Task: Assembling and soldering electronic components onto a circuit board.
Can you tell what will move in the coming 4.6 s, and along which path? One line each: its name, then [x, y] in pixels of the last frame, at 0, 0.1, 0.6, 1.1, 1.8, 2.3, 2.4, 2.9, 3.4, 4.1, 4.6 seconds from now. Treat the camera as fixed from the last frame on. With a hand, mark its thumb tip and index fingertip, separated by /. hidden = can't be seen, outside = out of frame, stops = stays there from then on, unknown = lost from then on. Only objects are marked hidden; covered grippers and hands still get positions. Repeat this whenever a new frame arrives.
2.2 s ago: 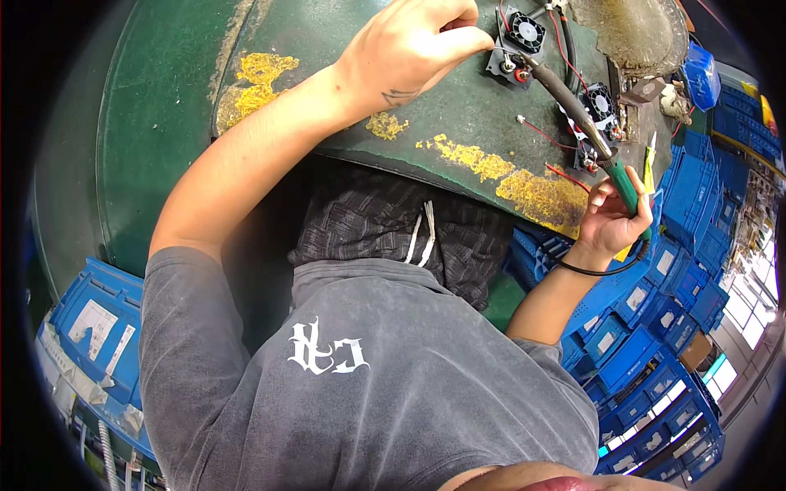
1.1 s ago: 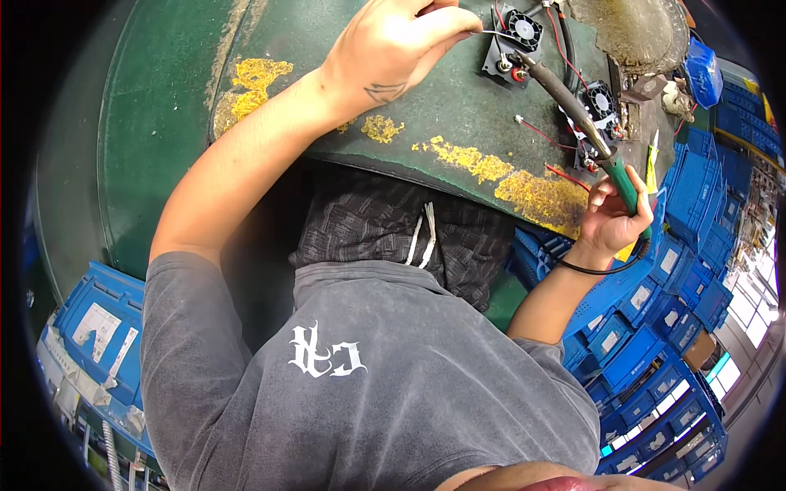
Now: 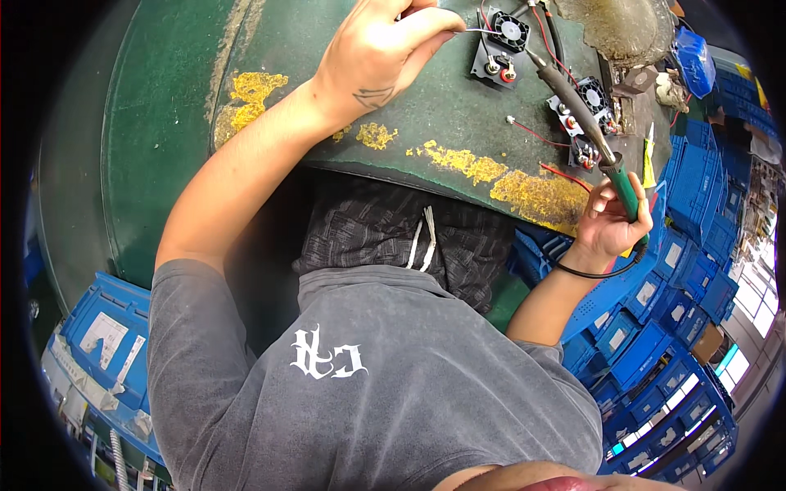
green-handled soldering iron: [602, 146] [606, 156] [645, 207] [641, 203] [643, 204] [647, 200] [647, 201] [648, 209] [657, 238] [639, 201] [630, 199]
solder wire: [473, 29] [473, 29] [451, 23] [450, 20] [450, 18] [451, 18] [451, 18] [450, 18] [452, 17] [439, 50] outside
left hand: [459, 28]/[467, 17] [460, 30]/[472, 18] [438, 29]/[450, 13] [434, 28]/[444, 14] [432, 26]/[444, 13] [432, 26]/[444, 13] [432, 27]/[444, 14] [430, 26]/[445, 13] [431, 26]/[446, 13] [421, 23]/[445, 12] [442, 28]/[454, 4]
right hand: [646, 206]/[630, 169] [644, 215]/[631, 180] [653, 261]/[651, 231] [655, 255]/[651, 226] [661, 255]/[654, 227] [658, 252]/[664, 232] [657, 252]/[664, 232] [647, 260]/[659, 239] [667, 290]/[665, 258] [649, 250]/[646, 222] [643, 247]/[640, 220]

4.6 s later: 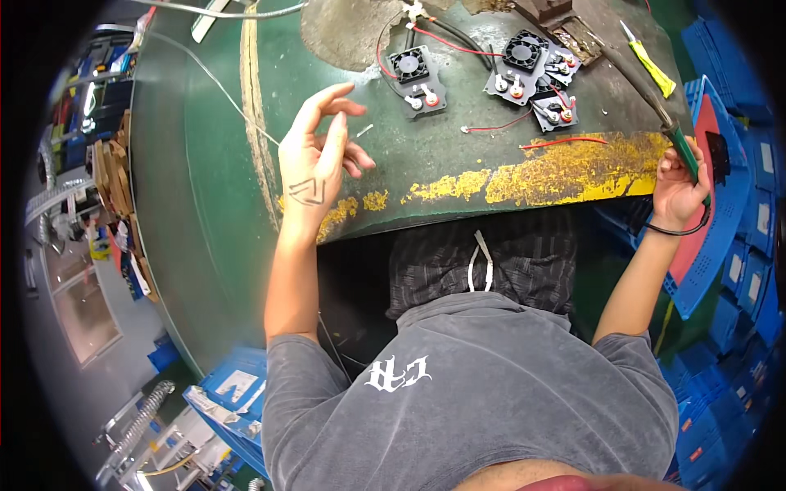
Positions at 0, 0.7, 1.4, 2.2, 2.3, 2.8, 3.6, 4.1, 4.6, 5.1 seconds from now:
green-handled soldering iron: [664, 119] [651, 118] [657, 115] [666, 111] [668, 114] [677, 113] stops
solder wire: [273, 139] [293, 119] [289, 132] [423, 46] [434, 35] [424, 60] [246, 143] [211, 65] [223, 40] [149, 87]
black panel with fan and terminals: [415, 82] [415, 82] [412, 99] [605, 105] [599, 106] stops
black panel with fan and terminals: hidden hidden hidden hidden hidden hidden hidden hidden outside [231, 31]
left hand: [349, 115]/[349, 88] [387, 84]/[386, 92] [388, 104]/[379, 118] [592, 92]/[571, 91] [590, 94]/[566, 90] [578, 73]/[569, 38] [292, 141]/[287, 138] [271, 6]/[266, 10] outside [208, 42]/[217, 54]

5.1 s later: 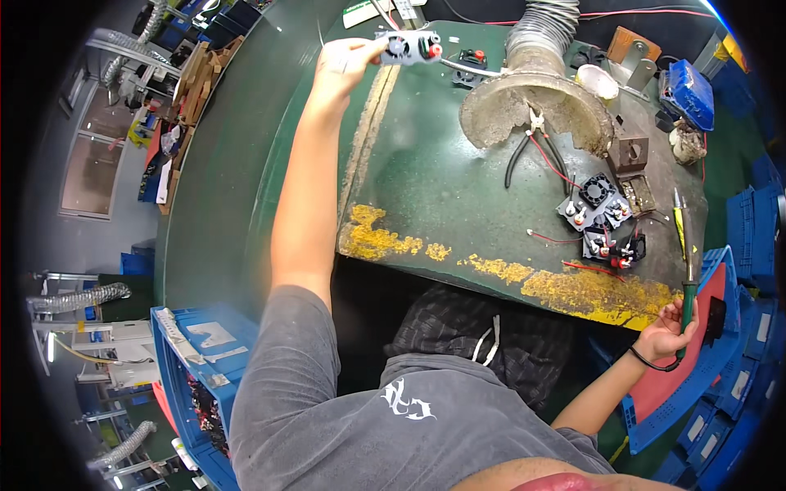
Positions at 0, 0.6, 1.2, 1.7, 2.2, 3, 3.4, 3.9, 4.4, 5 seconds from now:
green-handled soldering iron: [689, 271] [691, 270] [693, 269] [690, 269] [690, 268] [632, 283] [596, 261] [592, 262] [588, 258] [587, 260]
solder wire: [321, 37] [424, 178] [409, 190] [435, 173] [439, 168] [472, 193] [475, 190] [481, 192] [489, 187] [491, 185]
black panel with fan and terminals: [408, 48] [509, 203] [493, 202] [501, 201] [507, 186] [503, 181] stops
left hand: [388, 42]/[385, 56] [483, 216]/[497, 201] [478, 209]/[481, 188] [496, 211]/[497, 183] [495, 197]/[518, 185] [461, 194]/[468, 186] [467, 188]/[470, 184] [473, 197]/[467, 190] [468, 197]/[478, 184] [470, 196]/[481, 184]
right hand: [695, 324]/[693, 296] [697, 323]/[693, 295] [698, 322]/[694, 294] [697, 321]/[692, 293] [697, 322]/[693, 294] [664, 336]/[654, 304] [634, 304]/[620, 276] [632, 304]/[617, 276] [631, 301]/[616, 275] [624, 306]/[614, 276]

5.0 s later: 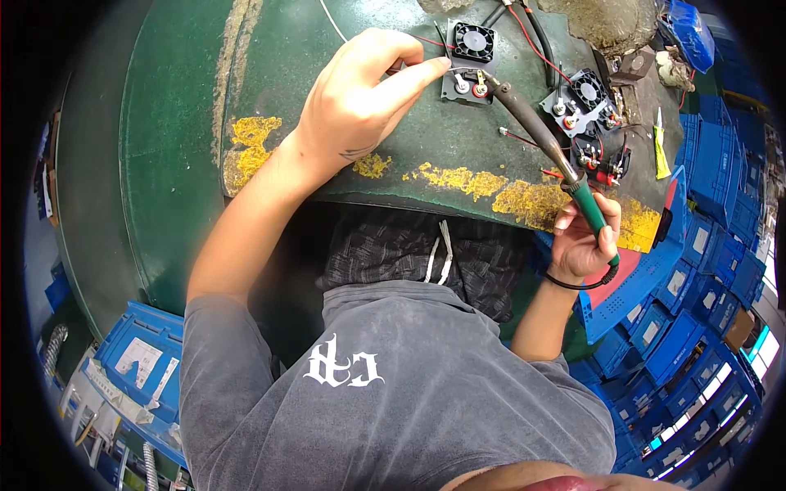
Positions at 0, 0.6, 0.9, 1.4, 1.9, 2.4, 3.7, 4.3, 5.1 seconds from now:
left hand: [418, 81]/[442, 65] [415, 83]/[438, 70] [422, 83]/[436, 71] [422, 83]/[438, 73] [424, 84]/[442, 72] [428, 81]/[445, 70] [426, 84]/[444, 72] [417, 84]/[432, 70] [405, 73]/[436, 64]
right hand: [611, 231]/[598, 193] [607, 232]/[596, 194] [603, 234]/[595, 197] [601, 235]/[595, 199] [593, 241]/[593, 203] [591, 243]/[591, 204] [592, 241]/[591, 204] [594, 238]/[591, 201] [599, 236]/[595, 199]

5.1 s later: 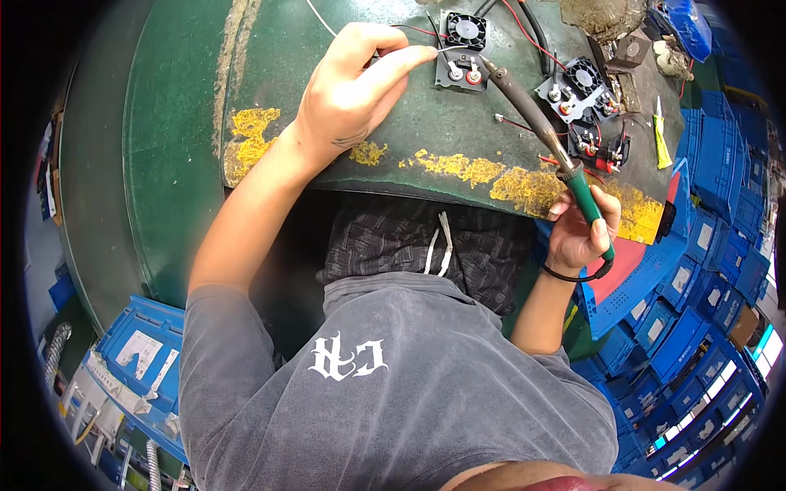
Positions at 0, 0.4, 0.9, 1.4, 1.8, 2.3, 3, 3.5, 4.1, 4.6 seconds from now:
green-handled soldering iron: [562, 160] [561, 159] [570, 159] [574, 148] [589, 141] stops
left hand: [399, 63]/[428, 53] [404, 66]/[423, 54] [400, 59]/[416, 49] [399, 65]/[419, 55] [416, 54]/[422, 52] [421, 55]/[423, 53] [421, 56]/[424, 53] [417, 56]/[422, 52] [419, 66]/[424, 58] [421, 60]/[430, 54]
right hand: [600, 225]/[595, 188] [599, 224]/[593, 187] [613, 222]/[599, 181] [628, 209]/[602, 170] [647, 196]/[615, 159] [653, 193]/[623, 154] [655, 192]/[623, 154] [652, 188]/[623, 155] [651, 193]/[623, 158] [648, 197]/[624, 158]

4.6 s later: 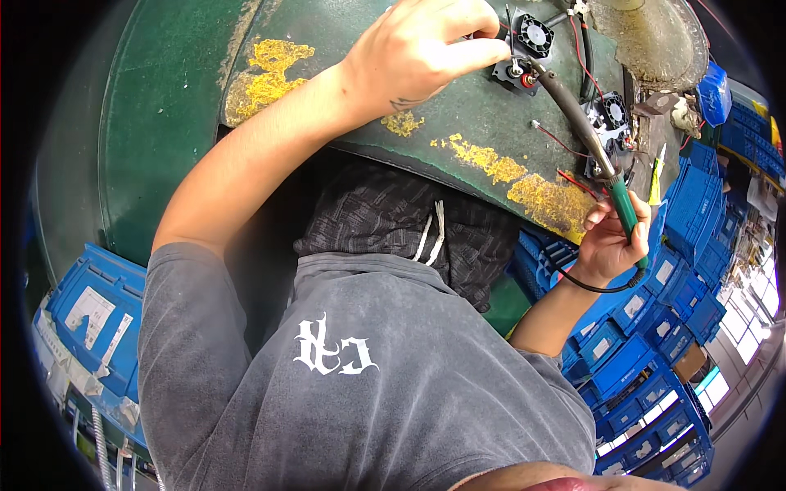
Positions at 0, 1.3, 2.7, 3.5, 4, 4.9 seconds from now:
green-handled soldering iron: [607, 166] [607, 164] [648, 215] [651, 206] [658, 203] [661, 204]
solder wire: [516, 56] [505, 25] [481, 5] stops
left hand: [490, 46]/[507, 45] [490, 24]/[499, 10] [466, 9]/outside [462, 8]/outside [461, 6]/outside [459, 4]/outside
right hand: [643, 230]/[629, 190] [645, 229]/[632, 190] [651, 268]/[649, 241] [661, 255]/[655, 231] [674, 253]/[668, 228] [661, 257]/[665, 249]

